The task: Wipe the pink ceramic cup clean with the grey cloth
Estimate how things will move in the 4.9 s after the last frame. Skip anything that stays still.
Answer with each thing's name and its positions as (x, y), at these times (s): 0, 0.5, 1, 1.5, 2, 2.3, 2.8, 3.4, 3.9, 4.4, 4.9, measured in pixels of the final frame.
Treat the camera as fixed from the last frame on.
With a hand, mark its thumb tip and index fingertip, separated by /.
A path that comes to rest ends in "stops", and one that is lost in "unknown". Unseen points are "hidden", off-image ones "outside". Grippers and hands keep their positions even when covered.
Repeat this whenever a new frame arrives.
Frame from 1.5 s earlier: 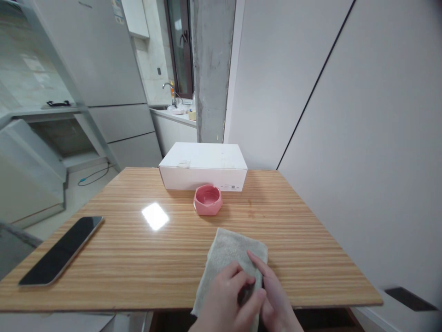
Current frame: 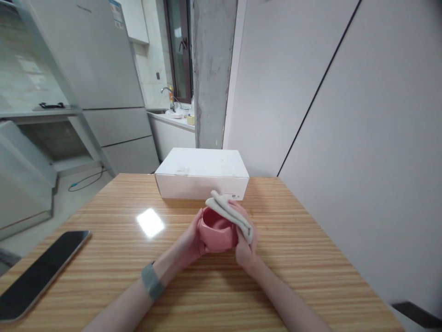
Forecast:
pink ceramic cup: (217, 231) (206, 227) (209, 218) (193, 237) (210, 225) (197, 232) (201, 237) (202, 233) (209, 226) (198, 236) (212, 224)
grey cloth: (231, 214) (216, 232) (224, 222) (209, 243) (225, 227) (211, 237) (217, 236) (217, 237) (223, 227) (214, 241) (227, 226)
left hand: (206, 211)/(222, 213) (203, 209)/(215, 210) (210, 218)/(214, 206) (200, 209)/(209, 218) (205, 213)/(216, 215) (198, 206)/(215, 221) (205, 210)/(214, 213) (203, 209)/(217, 217) (209, 216)/(216, 215) (203, 207)/(218, 215) (210, 217)/(219, 210)
right hand: (235, 220)/(228, 211) (214, 253)/(199, 230) (215, 238)/(207, 215) (204, 268)/(191, 241) (218, 240)/(208, 225) (207, 259)/(196, 236) (211, 259)/(201, 239) (212, 260)/(201, 237) (218, 240)/(208, 229) (209, 265)/(197, 241) (222, 240)/(212, 224)

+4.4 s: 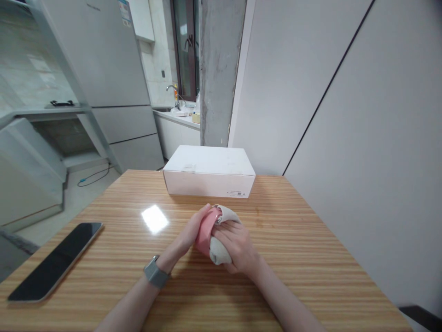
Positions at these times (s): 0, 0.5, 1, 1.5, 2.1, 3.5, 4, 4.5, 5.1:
pink ceramic cup: (207, 231) (220, 220) (206, 235) (219, 222) (206, 236) (220, 221) (218, 225) (207, 210) (217, 231)
grey cloth: (222, 236) (236, 222) (222, 239) (233, 224) (224, 238) (235, 222) (231, 228) (240, 214) (235, 217)
left hand: (212, 203)/(225, 212) (218, 213)/(227, 207) (212, 205)/(225, 215) (217, 213)/(225, 207) (213, 208)/(224, 214) (218, 213)/(225, 209) (218, 209)/(226, 208) (195, 195)/(204, 199) (207, 205)/(219, 212)
right hand: (218, 259)/(206, 235) (231, 236)/(220, 220) (217, 260)/(206, 235) (227, 242)/(217, 226) (219, 258)/(207, 235) (229, 236)/(220, 224) (224, 247)/(214, 229) (252, 205)/(245, 199) (231, 209)/(222, 208)

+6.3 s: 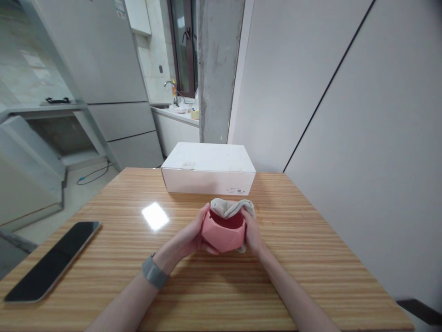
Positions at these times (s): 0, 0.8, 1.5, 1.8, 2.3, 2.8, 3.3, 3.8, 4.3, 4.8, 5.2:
pink ceramic cup: (224, 231) (216, 213) (224, 229) (221, 233) (221, 226) (223, 218) (218, 224) (219, 217) (220, 220) (220, 217) (220, 215)
grey cloth: (235, 211) (231, 206) (240, 221) (236, 219) (235, 213) (239, 212) (234, 213) (236, 208) (240, 212) (232, 210) (243, 210)
left hand: (210, 205)/(226, 220) (204, 201)/(213, 200) (210, 208)/(224, 223) (211, 206)/(223, 217) (209, 204)/(220, 209) (206, 201)/(222, 203) (209, 204)/(217, 207) (207, 202)/(217, 201) (209, 204)/(219, 206) unknown
right hand: (239, 205)/(231, 205) (229, 215)/(229, 200) (239, 209)/(229, 212) (233, 210)/(227, 214) (236, 206)/(228, 207) (242, 205)/(234, 204) (236, 204)/(227, 203) (238, 211)/(234, 201) (241, 202)/(231, 198) (226, 227)/(223, 206) (245, 205)/(236, 198)

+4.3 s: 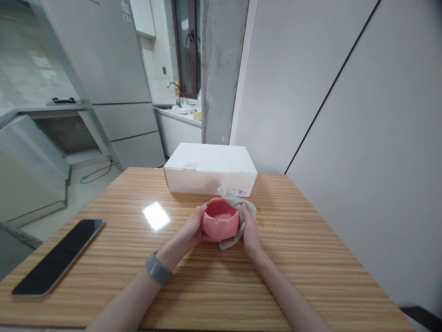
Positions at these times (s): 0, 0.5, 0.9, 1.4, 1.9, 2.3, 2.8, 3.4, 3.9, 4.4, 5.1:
pink ceramic cup: (221, 220) (221, 218) (221, 216) (226, 218) (219, 210) (215, 207) (205, 205) (213, 209) (256, 222) (281, 213) (280, 211)
grey cloth: (240, 213) (233, 211) (244, 212) (242, 213) (226, 239) (238, 220) (259, 219) (300, 273) (308, 273) stops
right hand: (242, 203)/(232, 199) (227, 227)/(224, 207) (246, 207)/(237, 199) (245, 202)/(230, 199) (227, 211)/(216, 214) (248, 200)/(227, 198) (270, 200)/(257, 197) (301, 232)/(297, 231) (308, 240)/(307, 231) (311, 240)/(308, 237) (298, 243)/(294, 240)

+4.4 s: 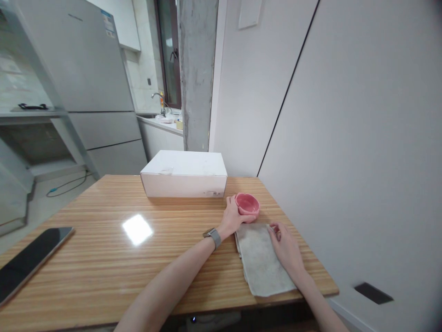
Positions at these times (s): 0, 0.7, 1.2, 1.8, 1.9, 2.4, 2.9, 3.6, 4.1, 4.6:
left hand: (255, 220)/(241, 195) (226, 221)/(225, 213) (178, 255)/(176, 270) (180, 256)/(176, 269) (179, 256)/(176, 269) (179, 257)/(177, 269) (180, 268)/(182, 274) (203, 242)/(203, 236) (271, 220)/(265, 197) (262, 211)/(257, 203)
right hand: (270, 229)/(270, 227) (254, 230)/(253, 229) (201, 254)/(201, 263) (200, 254)/(200, 265) (200, 254)/(200, 265) (199, 256)/(200, 265) (199, 257)/(200, 267) (211, 261)/(207, 263) (212, 262)/(208, 268) (210, 261)/(206, 265)

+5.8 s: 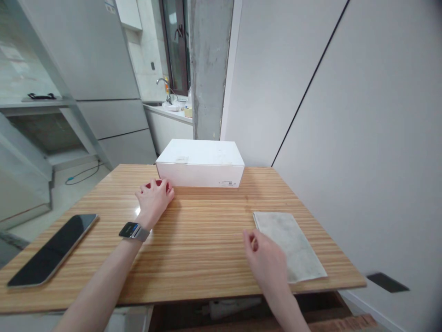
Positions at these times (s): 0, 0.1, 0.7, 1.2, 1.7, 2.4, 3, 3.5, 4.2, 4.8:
grey cloth: (289, 243) (289, 243) (277, 246) (191, 258) (163, 260) (126, 262) stops
left hand: (171, 187)/(166, 186) (172, 188)/(166, 184) (237, 230)/(222, 206) (181, 233)/(174, 211) unknown
right hand: (248, 233)/(250, 244) (274, 228)/(278, 234) (287, 230)/(286, 229) (238, 244)/(239, 235) (251, 245)/(249, 243) (223, 247)/(224, 258) stops

